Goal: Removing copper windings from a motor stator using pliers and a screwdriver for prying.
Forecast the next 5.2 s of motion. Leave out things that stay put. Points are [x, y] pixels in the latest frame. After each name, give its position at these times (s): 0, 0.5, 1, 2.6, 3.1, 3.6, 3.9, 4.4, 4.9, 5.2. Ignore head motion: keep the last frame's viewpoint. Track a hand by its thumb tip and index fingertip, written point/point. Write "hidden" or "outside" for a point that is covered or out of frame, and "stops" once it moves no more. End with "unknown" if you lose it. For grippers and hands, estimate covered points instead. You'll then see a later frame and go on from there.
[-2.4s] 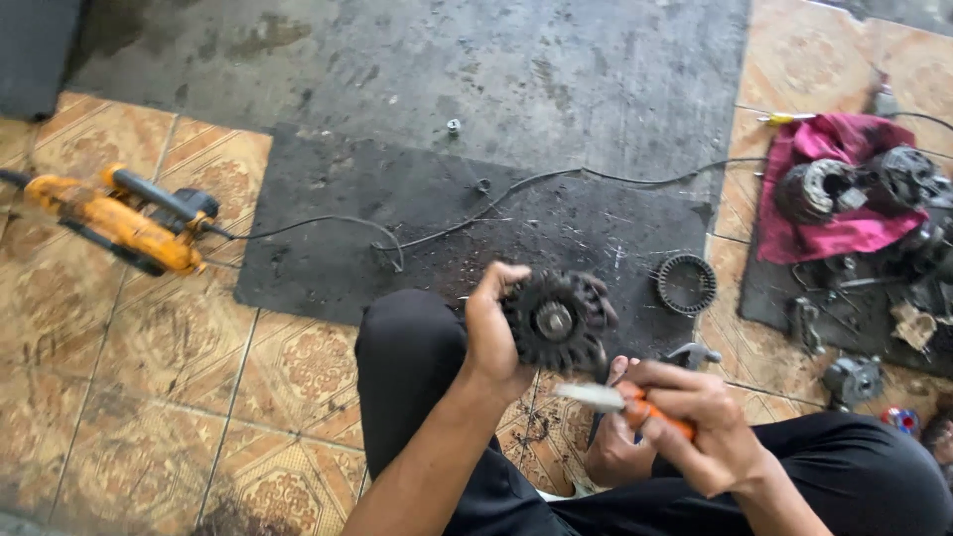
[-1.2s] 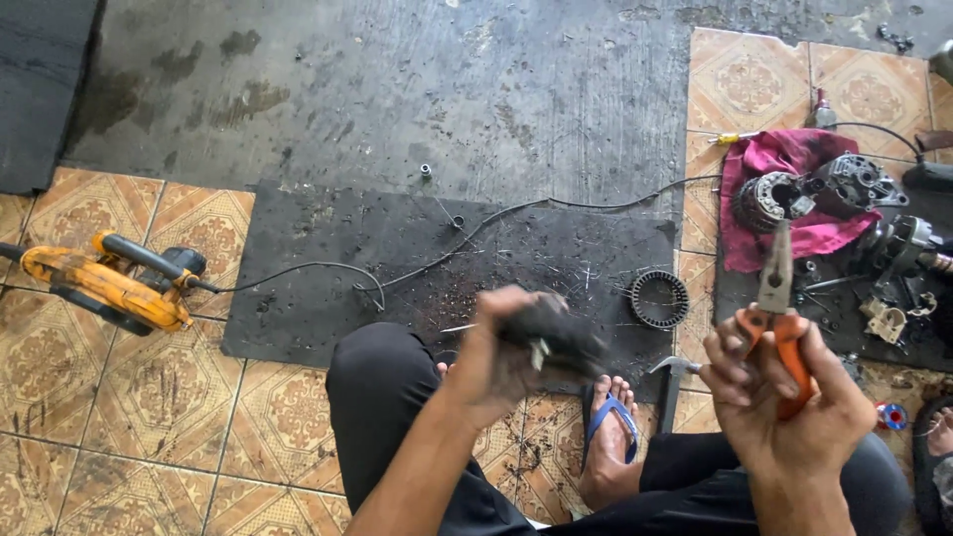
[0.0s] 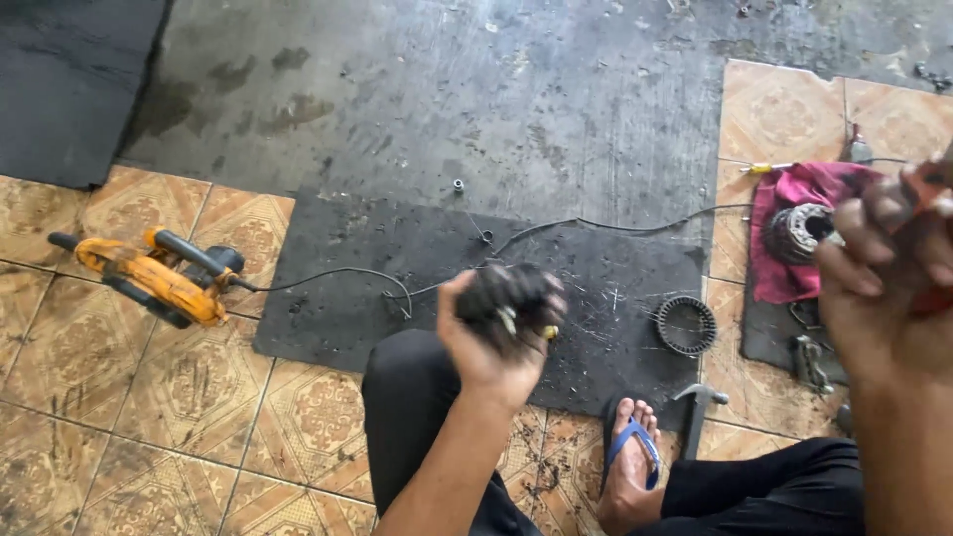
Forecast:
black slotted motor core with shaft: [506, 298] [526, 290] [487, 271] [527, 286] [536, 290] [544, 281] [528, 277] [509, 285] [534, 298] [511, 297]
orange-handled needle-nose pliers: [926, 223] hidden hidden [728, 261] [925, 206] [950, 230] [670, 285] [611, 294] [660, 292] [727, 234]
left hand: [473, 276]/[512, 278] [496, 263]/[527, 274] [458, 244]/[483, 262] [496, 266]/[520, 262] [509, 254]/[540, 268] [509, 251]/[546, 275] [489, 255]/[533, 268] [465, 255]/[514, 273] [510, 276]/[520, 271] [486, 280]/[536, 271]

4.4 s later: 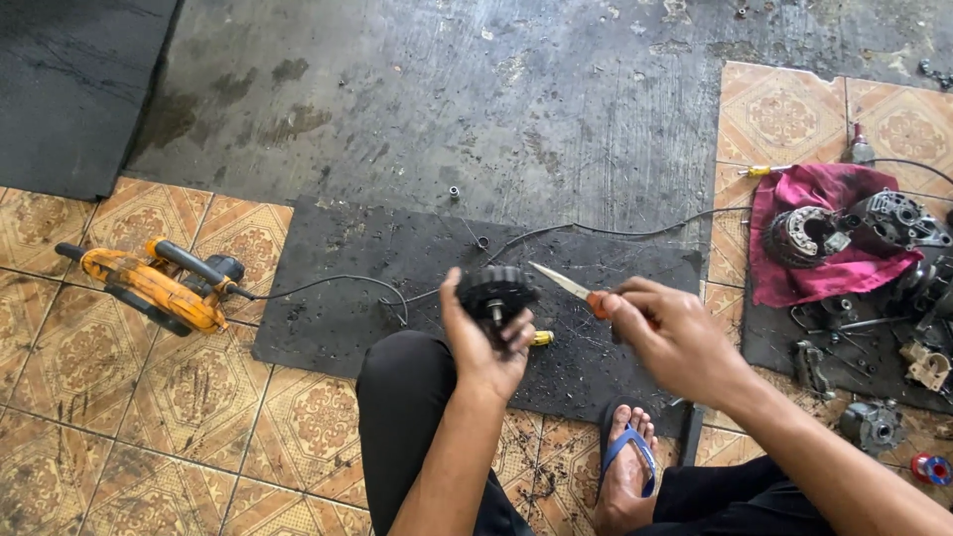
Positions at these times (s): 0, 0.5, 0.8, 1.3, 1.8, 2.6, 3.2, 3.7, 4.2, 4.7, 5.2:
black slotted motor core with shaft: [496, 293] [519, 307] [496, 306] [483, 307] [506, 280] [519, 306] [464, 293] [479, 294] [459, 291] [494, 280] [488, 289]
orange-handled needle-nose pliers: [596, 302] [640, 301] [708, 242] [690, 245] [781, 238] [656, 276] [594, 295] [557, 297] [632, 296] [897, 275] [659, 253]
left hand: [452, 264]/[502, 281] [495, 285]/[506, 280] [471, 290]/[520, 280] [445, 304]/[500, 282] [477, 286]/[499, 260] [490, 287]/[525, 274] [422, 282]/[468, 283] [449, 287]/[477, 295] [432, 293]/[455, 285] [469, 277]/[478, 266] [463, 285]/[487, 286]
right hand: [609, 302]/[618, 351] [664, 307]/[646, 347] [738, 250]/[698, 256] [732, 253]/[702, 286] [844, 253]/[798, 309] unknown

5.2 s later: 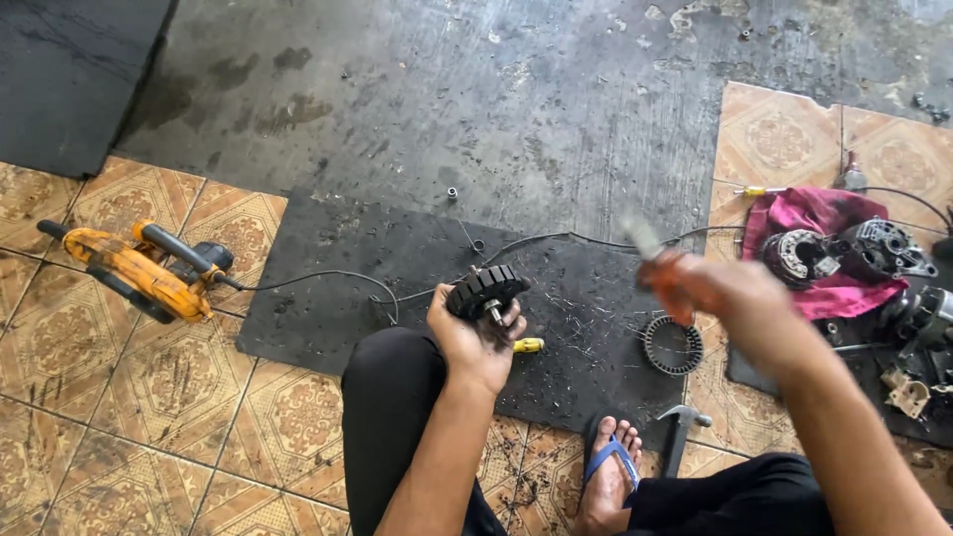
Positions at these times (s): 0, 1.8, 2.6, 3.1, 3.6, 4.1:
black slotted motor core with shaft: [485, 293] [482, 282] [410, 296] [461, 307] [452, 308] [406, 302]
orange-handled needle-nose pliers: [661, 268] hidden [834, 266] [555, 318] [560, 351] [625, 326]
left hand: [460, 288]/[485, 291] [451, 284]/[433, 249] [382, 289]/[411, 286] [429, 293]/[460, 303] [426, 302]/[443, 303] [381, 309]/[417, 279]
right hand: [675, 275]/[642, 279] [881, 283]/[884, 287] [744, 327]/[724, 339] [565, 312]/[578, 364] [574, 351]/[585, 394] [645, 345]/[618, 350]

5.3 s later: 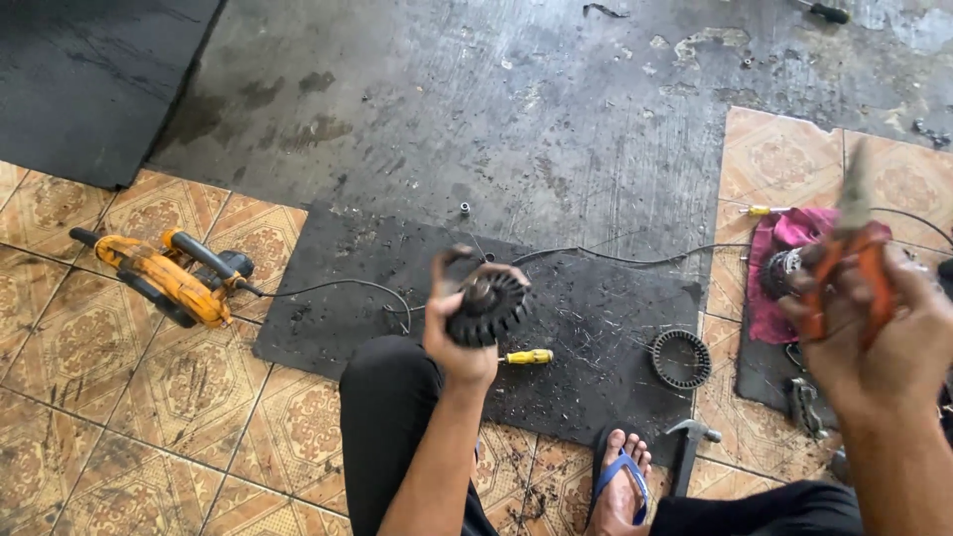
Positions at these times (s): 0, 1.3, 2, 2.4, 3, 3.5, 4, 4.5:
black slotted motor core with shaft: [487, 307] [520, 341] [480, 346] [480, 362] [500, 373] [559, 365] [543, 335] [536, 338]
orange-handled needle-nose pliers: [850, 246] [608, 374] [670, 325] [683, 357] [646, 345] [627, 333] [621, 333] [624, 366]
left hand: [463, 301]/[474, 258] [510, 349]/[479, 300] [457, 341]/[452, 293] [438, 339]/[480, 314] [463, 347]/[501, 319] [521, 330]/[541, 306] [499, 316]/[532, 297] [508, 314]/[541, 302]
right hand: [880, 254]/[841, 240] [621, 368]/[615, 410] [686, 319]/[659, 339] [686, 354]/[685, 363] [646, 367]/[621, 372] [604, 376]/[623, 385] [645, 330]/[630, 363] [628, 394]/[635, 381]

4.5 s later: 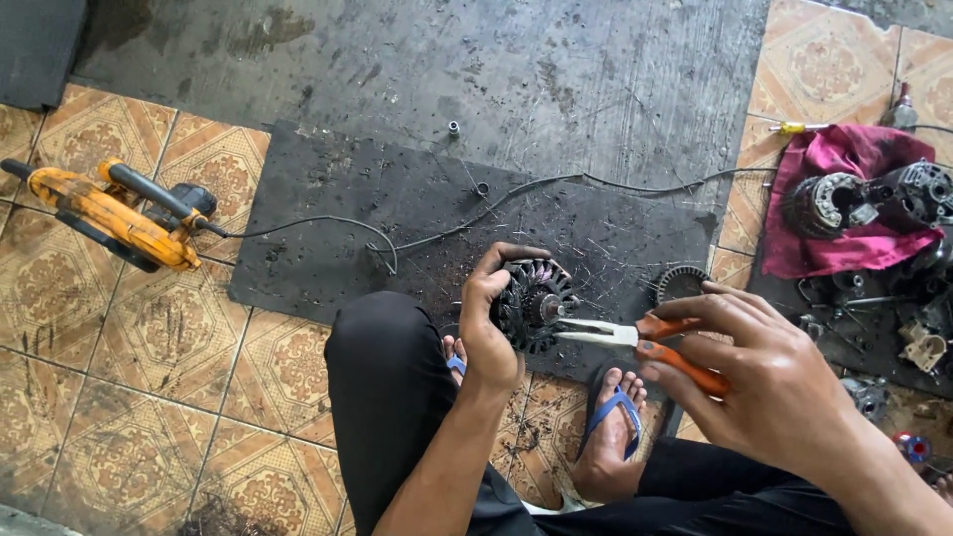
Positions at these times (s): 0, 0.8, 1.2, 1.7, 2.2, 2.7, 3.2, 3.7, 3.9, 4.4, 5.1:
black slotted motor core with shaft: [536, 304] [550, 330] [541, 320] [550, 329] [529, 310] [532, 337] [525, 330] [526, 315] [511, 291] [518, 274] [506, 301]
orange-handled needle-nose pliers: [640, 338] [643, 361] [625, 351] [625, 359] [637, 356] [648, 389] [650, 404] [641, 385] [649, 382] [696, 332] [719, 374]
left hand: [501, 275]/[542, 259] [526, 281]/[570, 286] [518, 273]/[553, 278] [529, 277]/[567, 281] [496, 265]/[555, 266] [497, 283]/[562, 286] [500, 278]/[562, 287] [495, 273]/[554, 270] [478, 267]/[523, 250] [479, 265]/[492, 249] [477, 298]/[484, 278]
right hand: [643, 373]/[652, 354] [651, 369]/[690, 400] [631, 355]/[634, 388] [636, 366]/[668, 392] [648, 375]/[671, 387] [661, 427]/[678, 404] [671, 449]/[679, 413] [654, 425]/[657, 394] [649, 423]/[662, 414] [713, 349]/[687, 369] [751, 395]/[735, 431]

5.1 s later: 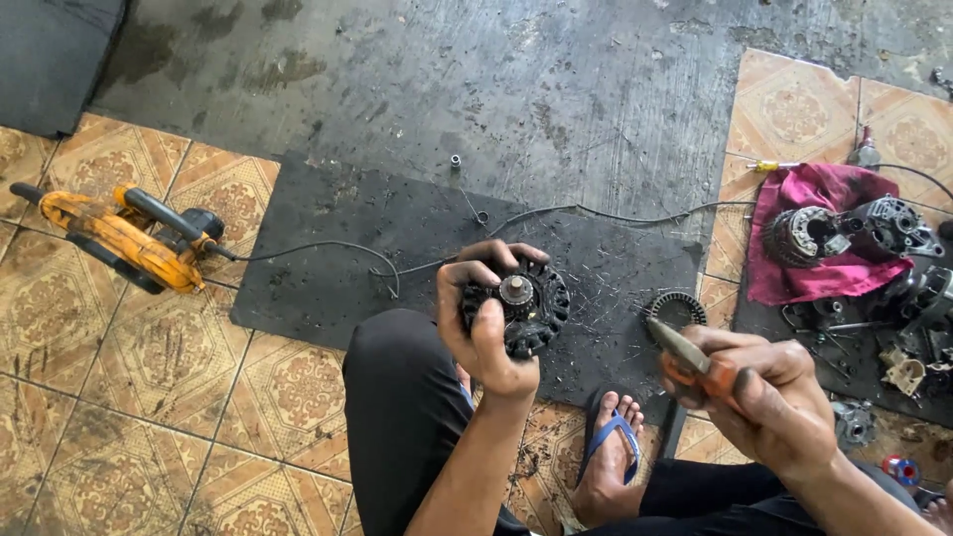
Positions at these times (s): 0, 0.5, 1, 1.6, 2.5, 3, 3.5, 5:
black slotted motor core with shaft: [518, 305] [516, 295] [519, 298] [519, 306] [532, 298] [502, 291] [494, 299] [474, 320]
orange-handled needle-nose pliers: [710, 372] [647, 313] [608, 322] [598, 332] [595, 359] [646, 318] [809, 292] [623, 347]
left hand: [493, 302]/[498, 285] [471, 267]/[489, 274] [471, 272]/[479, 264] [494, 277]/[499, 276] [510, 286]/[517, 271] [467, 283]/[488, 265] [466, 280]/[480, 262] [445, 312]/[457, 285]
right hand: [739, 386]/[727, 427] [669, 319]/[664, 362] [616, 344]/[603, 343] [607, 352]/[596, 350] [621, 355]/[609, 395] [674, 333]/[649, 356] [828, 319]/[767, 332] [653, 363]/[619, 361]

